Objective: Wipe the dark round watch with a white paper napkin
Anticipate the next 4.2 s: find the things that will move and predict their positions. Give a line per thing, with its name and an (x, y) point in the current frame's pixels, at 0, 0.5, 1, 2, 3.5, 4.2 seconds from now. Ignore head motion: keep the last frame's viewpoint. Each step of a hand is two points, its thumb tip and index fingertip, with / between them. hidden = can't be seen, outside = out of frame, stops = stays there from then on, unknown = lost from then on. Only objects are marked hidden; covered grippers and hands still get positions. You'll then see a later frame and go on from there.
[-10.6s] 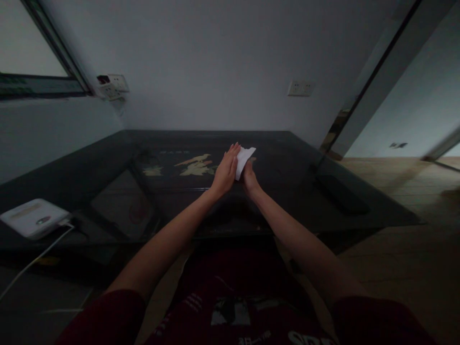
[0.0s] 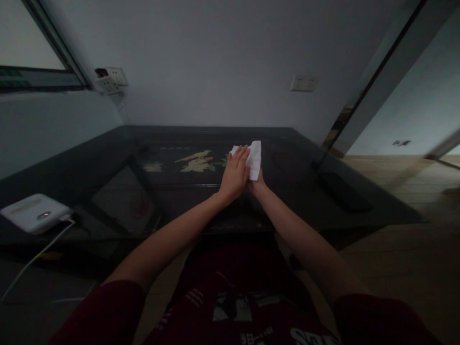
white paper napkin: (252, 158) (241, 152) (234, 152) (242, 169) (260, 190) (268, 193)
dark round watch: hidden hidden (236, 165) (276, 164) (273, 166) (273, 170)
left hand: (250, 166)/(252, 150) (238, 154)/(240, 144) (229, 154)/(238, 156) (240, 166)/(240, 163) (254, 193)/(259, 182) (261, 193)/(266, 187)
right hand: (254, 152)/(241, 151) (237, 157)/(233, 159) (244, 152)/(232, 160) (267, 168)/(274, 160) (267, 164)/(275, 153) (277, 200)/(271, 190)

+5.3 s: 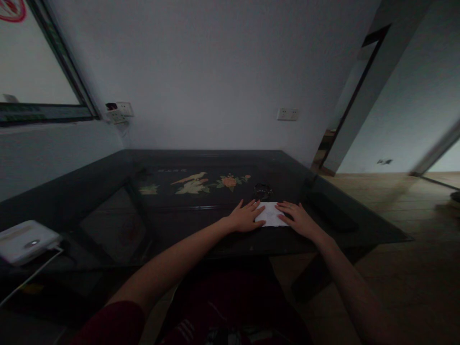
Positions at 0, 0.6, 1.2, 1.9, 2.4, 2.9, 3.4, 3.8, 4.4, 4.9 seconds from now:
left hand: (266, 224)/(267, 208) (257, 205)/(263, 197) (230, 181)/(237, 179) (230, 185)/(241, 181) (231, 186)/(242, 193) stops
right hand: (278, 215)/(273, 208) (284, 200)/(278, 195) (216, 183)/(218, 173) (217, 191)/(207, 193) (213, 195)/(208, 192) stops

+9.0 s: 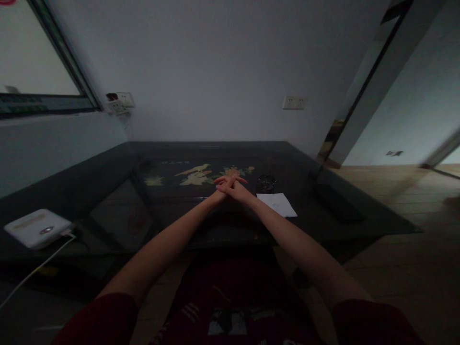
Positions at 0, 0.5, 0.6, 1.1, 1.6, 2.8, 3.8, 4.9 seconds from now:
right hand: (217, 187)/(214, 184) (217, 188)/(214, 184) (217, 187)/(214, 184) (217, 187)/(214, 183) (217, 187)/(214, 184) (217, 186)/(214, 181) (216, 184)/(216, 180) (287, 192)/(284, 192)

